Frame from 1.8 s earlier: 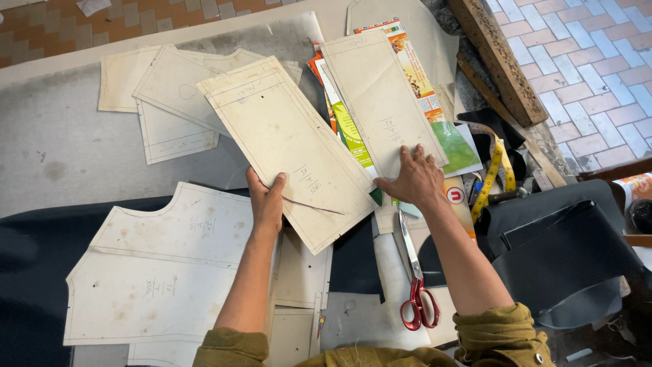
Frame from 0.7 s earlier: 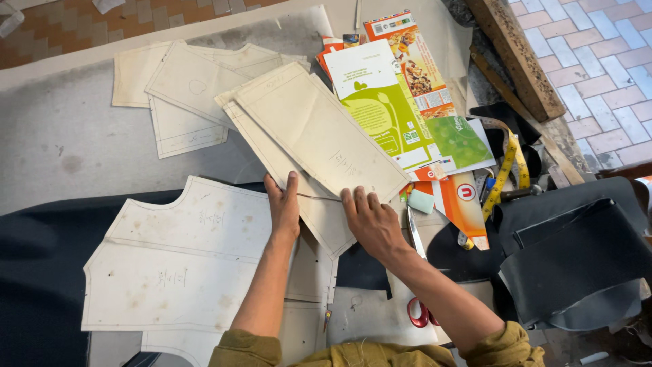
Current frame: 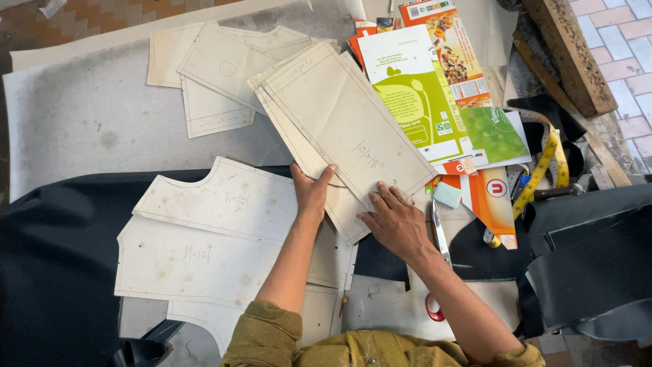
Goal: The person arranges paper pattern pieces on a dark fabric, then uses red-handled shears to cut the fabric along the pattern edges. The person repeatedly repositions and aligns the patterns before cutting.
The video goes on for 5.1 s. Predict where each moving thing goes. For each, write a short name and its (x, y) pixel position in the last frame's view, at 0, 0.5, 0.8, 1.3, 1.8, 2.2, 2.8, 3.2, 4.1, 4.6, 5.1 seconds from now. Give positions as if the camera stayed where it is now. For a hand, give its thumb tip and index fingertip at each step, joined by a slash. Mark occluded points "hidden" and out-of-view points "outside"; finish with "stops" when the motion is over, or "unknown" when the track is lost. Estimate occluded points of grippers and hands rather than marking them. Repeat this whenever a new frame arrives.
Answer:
creased cream rectangular pattern piece: (346, 124) (350, 129) (353, 132) (390, 98) (461, 80) (450, 85) (450, 85) (450, 85) hidden hidden hidden
cream rectangular pattern piece with oval mark: (359, 80) (358, 78) (354, 79) (324, 112) (354, 133) (354, 132) (416, 99) (525, 128) stops
long cream rectangular pattern piece: (306, 158) (309, 161) (306, 164) (311, 145) (317, 153) (318, 155) (328, 143) (331, 146) (451, 93) (459, 107) (459, 122)
wide stained cream rectangular pattern piece: hidden hidden hidden hidden (294, 64) (291, 63) (284, 62) (293, 62) (332, 136) (335, 139) (343, 140)
thin dark strip: (334, 185) (335, 184) (334, 185) (342, 185) (339, 185) (341, 185) (348, 184) (351, 184) (321, 176) (322, 185) (319, 182)
left hand: (334, 168)/(307, 156) (333, 167)/(304, 153) (330, 168)/(302, 155) (330, 165)/(305, 154) (328, 166)/(302, 155) (330, 166)/(301, 154) (330, 165)/(303, 155) (332, 165)/(304, 154) (323, 172)/(298, 162) (319, 172)/(301, 158) (313, 170)/(303, 154)
right hand: (365, 213)/(372, 195) (452, 175)/(453, 164) (425, 173)/(442, 158) (433, 174)/(438, 167) (515, 139)/(528, 130) (404, 176)/(435, 144) (477, 142)/(478, 137) (399, 191)/(419, 176) (499, 182)/(500, 173) (488, 199)/(490, 192) (493, 206)/(496, 201)

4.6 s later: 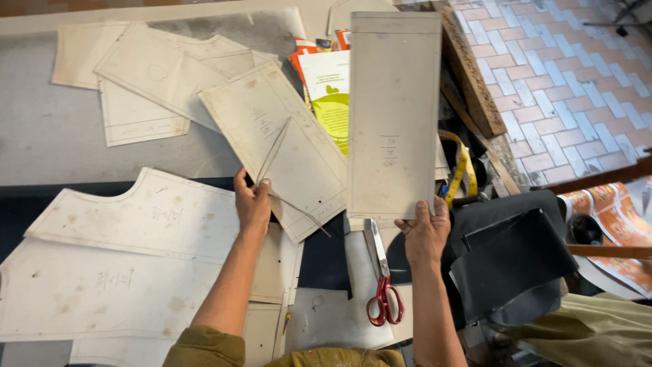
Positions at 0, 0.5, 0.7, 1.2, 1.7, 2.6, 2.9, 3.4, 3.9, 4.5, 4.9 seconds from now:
long cream rectangular pattern piece: (393, 117) (395, 131) (387, 135) (378, 140) (382, 138) (326, 176) (366, 217) (439, 279) (418, 291) (379, 287) (377, 282)
wide stained cream rectangular pattern piece: (280, 148) (289, 149) (284, 147) (284, 150) (304, 162) stops
left hand: (267, 181)/(247, 167) (260, 179)/(250, 163) (259, 178)/(251, 163) (254, 174)/(251, 161) (207, 275)/(223, 266) (254, 295)/(241, 274) (259, 291)/(247, 259) (281, 283)/(284, 272) (289, 215)/(305, 193) (246, 281)/(247, 245) (255, 291)/(258, 249)
right hand: (422, 200)/(424, 194) (427, 207)/(430, 202) (422, 207)/(425, 201) (416, 208)/(419, 202) (418, 211)/(421, 204) (287, 287)/(291, 263) (326, 273)/(346, 244) (441, 310)/(460, 290) (425, 321)/(433, 306) (385, 317)/(400, 301) (384, 313)/(403, 299)

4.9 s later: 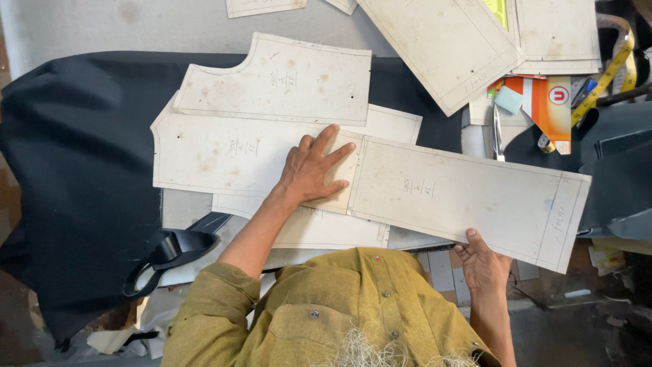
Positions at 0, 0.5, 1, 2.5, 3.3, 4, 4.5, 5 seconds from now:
long cream rectangular pattern piece: (467, 202) (465, 198) (464, 196) (449, 191) (542, 167) (531, 173) (509, 179) (493, 182)
left hand: (345, 188)/(352, 147) (348, 198)/(355, 148) (348, 197)/(354, 147) (352, 198)/(364, 156) (335, 196)/(338, 151) (328, 192)/(329, 151) (349, 157)/(343, 134) (401, 114)/(382, 112)
right hand: (471, 231)/(491, 222) (472, 226)/(485, 218) (471, 224)/(483, 216) (548, 247)/(527, 234) (570, 230)/(564, 225) (579, 228)/(570, 227) (563, 229)/(554, 229) (540, 232)/(525, 253)

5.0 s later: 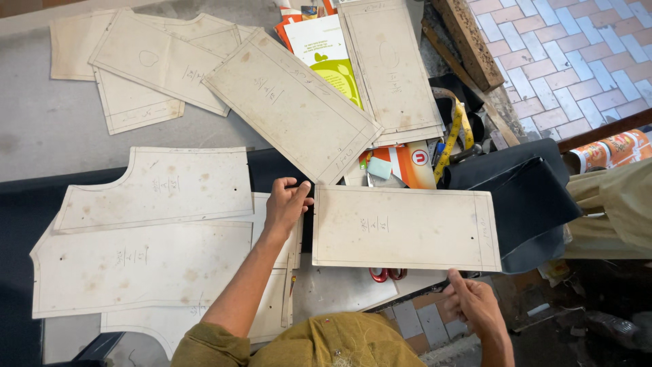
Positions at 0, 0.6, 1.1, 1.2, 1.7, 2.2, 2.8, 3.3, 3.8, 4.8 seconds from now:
wide stained cream rectangular pattern piece: (291, 105) (280, 83) (264, 165) (265, 166) (267, 171) (271, 168) (274, 163) (341, 123) stops
card pattern marked XS with green and white printed back: (326, 59) (326, 59) (326, 59) (326, 59) (334, 61) (348, 94) (356, 88) (347, 130) (314, 248) (347, 240)
left hand: (308, 183)/(295, 181) (255, 132)/(258, 126) (237, 225)/(239, 212) (237, 231)/(240, 219) (245, 230)/(247, 218) (252, 230)/(251, 215) (253, 226)/(240, 207) (319, 236)/(310, 205) (242, 255)/(236, 231) (265, 241)/(261, 208)
right hand: (453, 268)/(447, 290) (373, 217)/(376, 181) (369, 136)/(403, 98) (372, 136)/(397, 95) (364, 123)/(367, 122) (414, 124)/(406, 124) (417, 131)/(416, 122) (355, 205)/(365, 191) (374, 268)/(376, 260) (385, 265)/(401, 249)

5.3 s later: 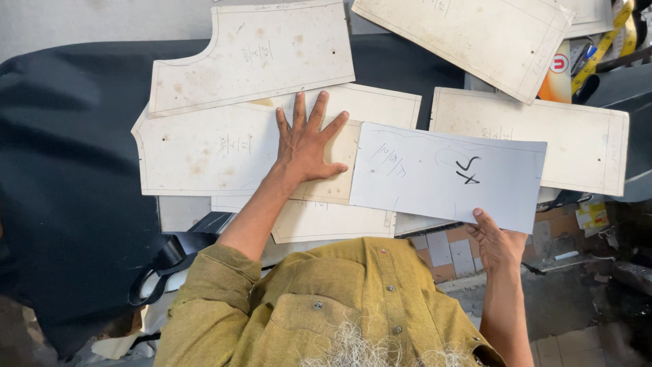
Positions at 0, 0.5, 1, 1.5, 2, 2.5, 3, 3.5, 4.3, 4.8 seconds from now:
long cream rectangular pattern piece: (535, 131) (535, 131) (535, 131) (535, 131) (535, 131) (535, 131) (562, 111) (585, 112) (639, 170) (644, 170)
card pattern marked XS with green and white printed back: (447, 175) (451, 171) (451, 167) (451, 167) (445, 164) (426, 161) (399, 159) stops
long bodice pattern piece: (242, 151) (245, 134) stops
left hand: (345, 173)/(347, 116) (344, 167)/(357, 130) (344, 166)/(356, 140) (345, 167)/(356, 134) (356, 173)/(363, 135) (341, 171)/(349, 134) (317, 167)/(323, 132) (316, 168)/(322, 132) (319, 167)/(326, 132) (325, 166)/(332, 129)
right hand: (480, 209)/(495, 198) (481, 202)/(497, 192) (483, 199)/(496, 191) (483, 198)/(494, 192) (489, 196)/(491, 193) (505, 196)/(506, 190) (572, 161)/(553, 169) (585, 158)/(583, 161) (627, 212)/(640, 213) (651, 216)/outside

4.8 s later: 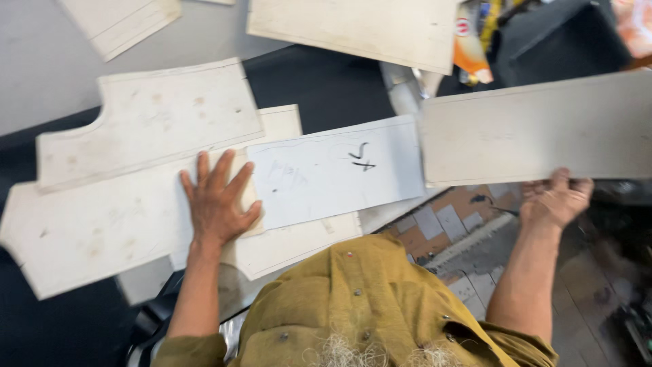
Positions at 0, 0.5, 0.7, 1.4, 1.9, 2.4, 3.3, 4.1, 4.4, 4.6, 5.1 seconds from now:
long cream rectangular pattern piece: (545, 131) (427, 79) stops
card pattern marked XS with green and white printed back: (336, 172) (336, 172) (336, 172) (336, 172) (336, 172) (336, 172) (336, 172) (336, 172) (335, 170) (329, 170) (328, 194)
red-handled shears: hidden (422, 128) (430, 134) (337, 231) (301, 230) (306, 232) (304, 219) (373, 172) (428, 148) (411, 149) (413, 151)
long bodice pattern piece: (117, 224) (58, 238) (51, 242) (43, 248) (40, 249) (42, 245) (64, 228) (87, 219) (102, 206) (59, 190) (53, 175)
short bodice pattern piece with curved armhole: (158, 120) (113, 127) (116, 135) (114, 144) (111, 147) (114, 147) (128, 125) (112, 142) (128, 143) (117, 143) (105, 145)
left hand: (258, 204)/(253, 166) (246, 234)/(217, 191) (247, 241)/(216, 192) (242, 246)/(213, 202) (240, 248)/(209, 203) (234, 254)/(208, 209) (208, 276)/(195, 242) (200, 264)/(194, 240) (184, 242)/(169, 214) (183, 175)/(152, 149) (286, 222)/(266, 177)
right hand: (567, 166)/(580, 162) (431, 156)/(433, 150) (436, 169)/(440, 158) (349, 255)/(371, 257) (305, 247)/(331, 251) (312, 250)/(341, 252) (322, 236)/(340, 228) (379, 206)/(390, 202) (401, 185)/(436, 182) (384, 186)/(410, 186) (391, 185)/(408, 183)

